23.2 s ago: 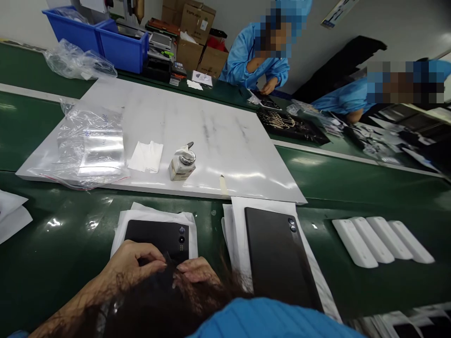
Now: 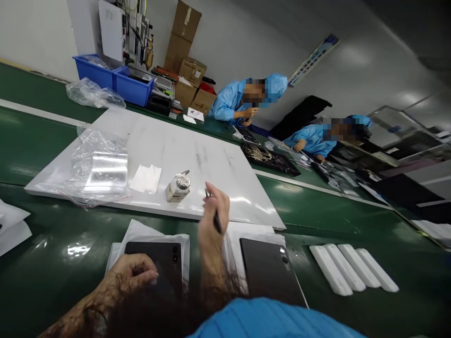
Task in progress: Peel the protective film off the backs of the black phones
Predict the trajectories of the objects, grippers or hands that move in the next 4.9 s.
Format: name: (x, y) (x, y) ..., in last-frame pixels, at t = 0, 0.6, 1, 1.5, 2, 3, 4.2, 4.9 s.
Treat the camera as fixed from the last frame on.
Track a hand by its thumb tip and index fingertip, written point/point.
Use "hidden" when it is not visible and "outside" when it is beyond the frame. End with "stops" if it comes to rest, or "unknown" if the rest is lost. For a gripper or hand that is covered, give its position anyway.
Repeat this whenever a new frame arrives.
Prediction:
black tweezers: (214, 215) (208, 290) (204, 297) (204, 261) stops
right hand: (208, 201)/(201, 190) (190, 292)/(195, 290) (189, 299)/(196, 300) (189, 250)/(194, 256) stops

